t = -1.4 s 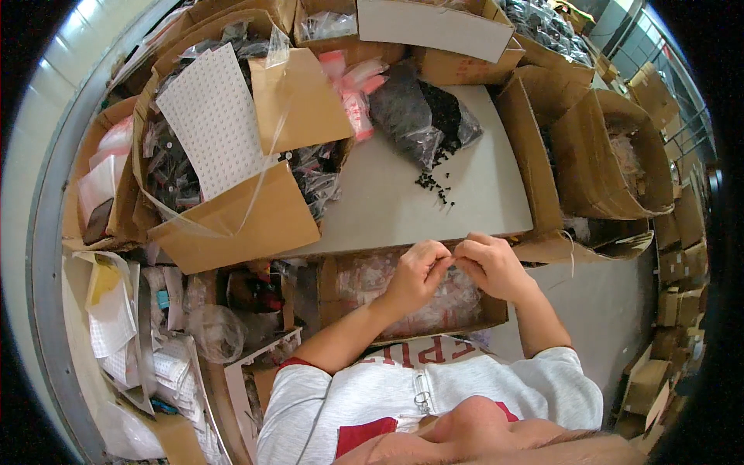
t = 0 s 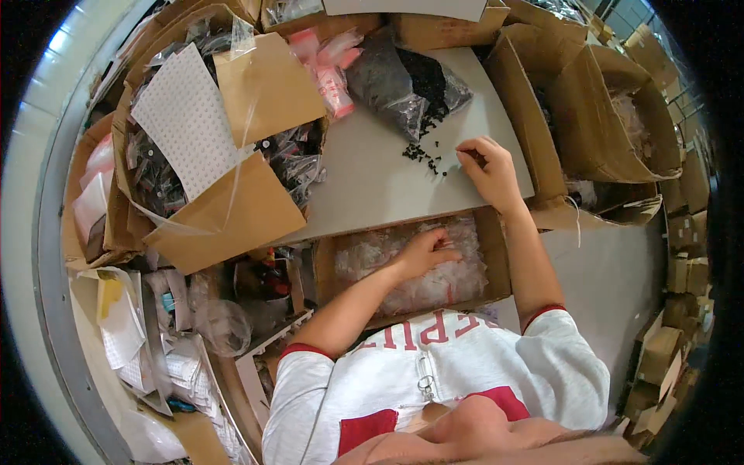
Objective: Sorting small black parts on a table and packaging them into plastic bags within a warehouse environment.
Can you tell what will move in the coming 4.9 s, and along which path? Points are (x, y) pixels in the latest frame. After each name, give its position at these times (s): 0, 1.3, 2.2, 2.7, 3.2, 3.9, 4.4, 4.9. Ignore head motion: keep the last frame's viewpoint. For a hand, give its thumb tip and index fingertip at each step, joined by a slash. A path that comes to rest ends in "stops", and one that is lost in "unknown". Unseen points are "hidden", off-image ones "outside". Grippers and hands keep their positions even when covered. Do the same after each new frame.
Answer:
bunch of small black parts: hidden (443, 171) (439, 242) (441, 250) hidden hidden hidden hidden
bunch of small black parts: hidden hidden hidden hidden hidden hidden (421, 161) (441, 171)
left hand: (459, 258)/(446, 250) (458, 245)/(450, 243) (461, 252)/(458, 242) (461, 269)/(460, 250) (450, 240)/(448, 232) (440, 274)/(447, 261) (456, 266)/(445, 261) (459, 242)/(459, 240)
right hand: (464, 154)/(462, 148) (436, 172)/(440, 161) (463, 243)/(452, 234) (458, 258)/(450, 248) (462, 242)/(464, 231) (459, 3)/outside (449, 177)/(428, 156) (454, 186)/(440, 161)

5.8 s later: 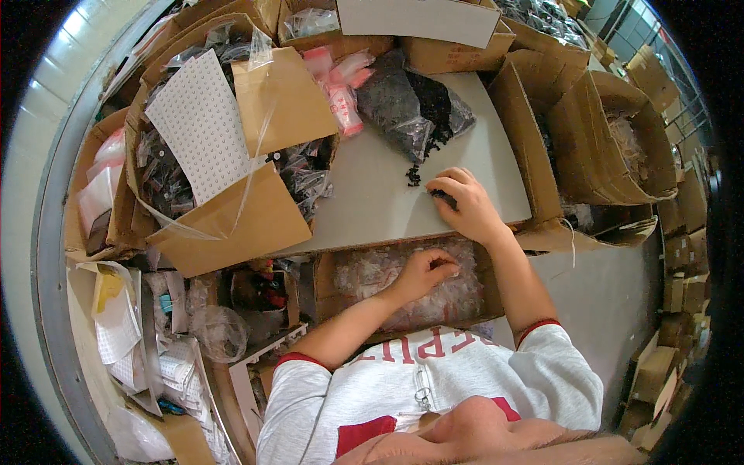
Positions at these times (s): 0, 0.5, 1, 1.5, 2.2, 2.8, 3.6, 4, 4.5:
small clear zip bag: (445, 265) (442, 260) (440, 258) (441, 250) (438, 263) (449, 257) hidden hidden hidden
bunch of small black parts: (444, 198) (445, 202) (447, 203) (448, 227) (435, 262) hidden hidden hidden hidden
bunch of small black parts: hidden hidden hidden hidden hidden hidden hidden (413, 174) (439, 187)
left hand: (457, 267)/(454, 267) (455, 265)/(449, 266) (452, 267)/(446, 263) (452, 255)/(446, 250) (454, 275)/(451, 256) (447, 253)/(443, 247) (435, 283)/(439, 279) (430, 276)/(430, 276) (446, 283)/(443, 274)
right hand: (442, 201)/(433, 186) (440, 199)/(430, 189) (439, 199)/(432, 190) (444, 221)/(436, 213) (451, 272)/(445, 266) (457, 256)/(458, 247) (477, 23)/(482, 4) (434, 184)/(409, 168) (458, 201)/(446, 177)

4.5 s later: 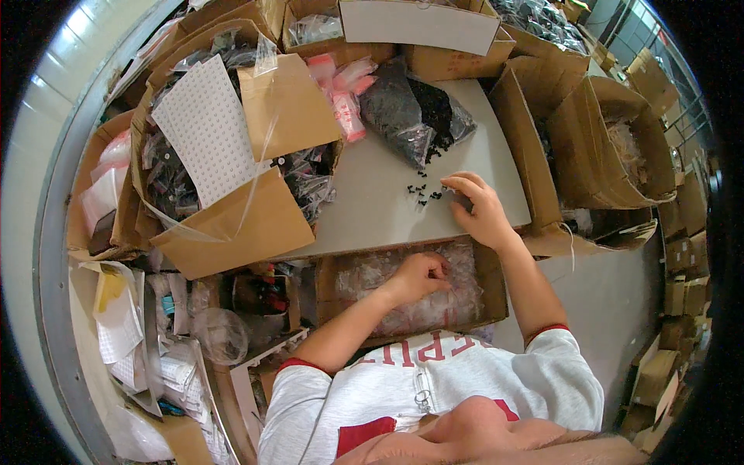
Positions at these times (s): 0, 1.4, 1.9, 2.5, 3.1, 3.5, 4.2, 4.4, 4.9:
small clear zip bag: (443, 273) (439, 260) (445, 257) (451, 268) (436, 259) (434, 266) (437, 266) (439, 265) (440, 287)
bunch of small black parts: (439, 193) (454, 203) (456, 232) (470, 261) hidden hidden hidden hidden (439, 286)
left hand: (446, 288)/(443, 278) (452, 266)/(449, 266) (454, 269)/(447, 261) (457, 277)/(447, 271) (441, 256)/(429, 272) (450, 273)/(427, 275) (449, 280)/(426, 271) (448, 278)/(426, 272) (455, 313)/(461, 295)
right hand: (458, 207)/(446, 183) (448, 202)/(446, 195) (453, 231)/(448, 224) (461, 260)/(456, 252) (458, 265)/(456, 261) (430, 240)/(431, 232) (443, 244)/(452, 237) (445, 269)/(450, 260) (454, 291)/(451, 283)

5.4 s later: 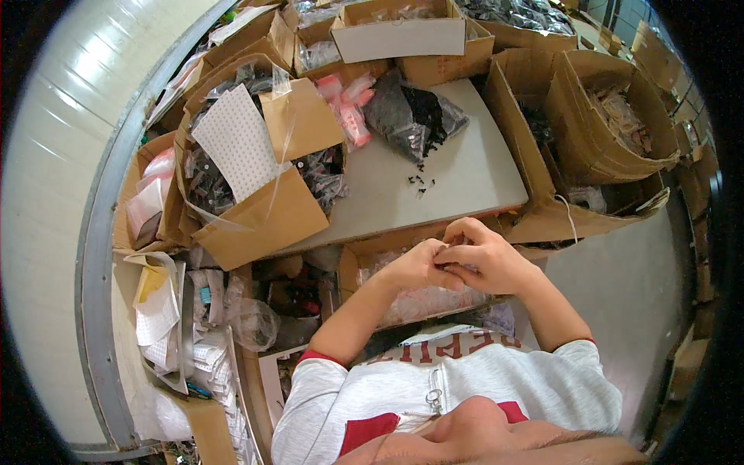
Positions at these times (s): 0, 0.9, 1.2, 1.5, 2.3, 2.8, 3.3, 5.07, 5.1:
small clear zip bag: (443, 265) (444, 256) (445, 256) (448, 251) (449, 229) (439, 221) (422, 10) hidden hidden
bunch of small black parts: (441, 261) (440, 260) (443, 260) (446, 256) (449, 235) (439, 226) hidden hidden hidden
left hand: (459, 291)/(463, 272) (435, 226)/(456, 253) (430, 220)/(463, 242) (438, 216)/(466, 231) (440, 223)/(441, 225) (430, 209)/(429, 214) (426, 208)/(422, 199) (421, 120)/(418, 114) (420, 121)/(417, 115)
right hand: (454, 271)/(445, 258) (460, 255)/(455, 238) (455, 260)/(447, 245) (455, 241)/(454, 232) (457, 228)/(454, 216) (442, 213)/(442, 206) (432, 8)/(432, 2) (441, 164)/(441, 153) (448, 164)/(447, 153)

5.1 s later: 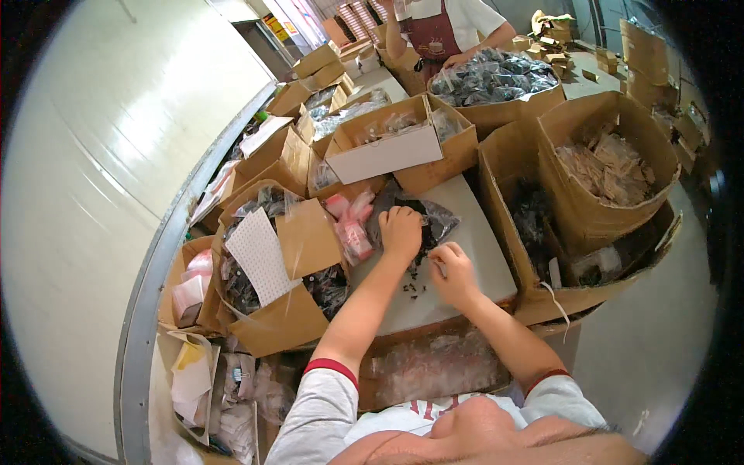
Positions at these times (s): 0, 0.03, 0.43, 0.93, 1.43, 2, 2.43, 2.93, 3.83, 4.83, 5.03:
yellow and black cardboard box of empty bags: (432, 364) (432, 364) (432, 364) (432, 364) (432, 364) (432, 364) (427, 368) (410, 405) (523, 65) (324, 68) (324, 68)
left hand: (419, 224)/(416, 218) (418, 224)/(416, 219) (402, 202)/(400, 200) (365, 127)/(353, 117) (415, 308)/(391, 273) (379, 359)/(364, 340) (369, 402)/(380, 397) (337, 421)/(354, 401) (409, 334)/(391, 304) (435, 300)/(403, 271) (435, 300)/(404, 271)
right hand: (430, 269)/(428, 259) (437, 267)/(435, 258) (437, 269)/(437, 264) (434, 277)/(435, 273) (440, 276)/(430, 261) (463, 309)/(463, 285) (509, 365)/(504, 354) (574, 371)/(560, 356) (585, 54)/(586, 62) (448, 168)/(445, 125) (425, 154)/(402, 128)

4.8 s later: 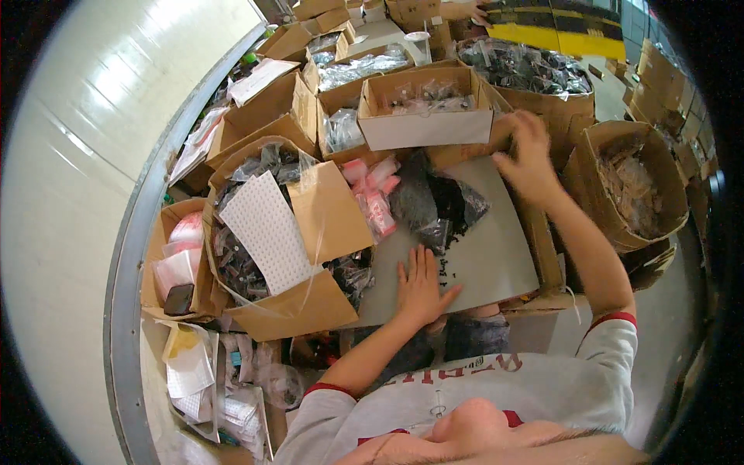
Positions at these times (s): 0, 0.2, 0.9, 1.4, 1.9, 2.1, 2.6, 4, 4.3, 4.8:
large plastic bag of black parts: (436, 202) (436, 202) (436, 202) (434, 194) (429, 191) (429, 191) (427, 190) (414, 193) (419, 194) (427, 149)
white cardboard box of filled bags: (425, 110) (425, 108) (406, 96) stops
left hand: (457, 286)/(425, 251) (457, 286)/(427, 251) (450, 268)/(436, 235) (447, 239)/(439, 221) (437, 220)/(429, 218) (434, 214)/(426, 211) (436, 202)/(428, 201) (389, 194)/(405, 178) (402, 190)/(416, 183) (404, 138)/(430, 121)
right hand: (498, 157)/(507, 114) (475, 137)/(461, 104) (465, 190)/(458, 174) (479, 217)/(468, 214) (452, 207)/(455, 201) (448, 204)/(451, 193) (432, 214)/(437, 203) (425, 194)/(439, 197) (431, 196)/(449, 201) (447, 149)/(471, 158)

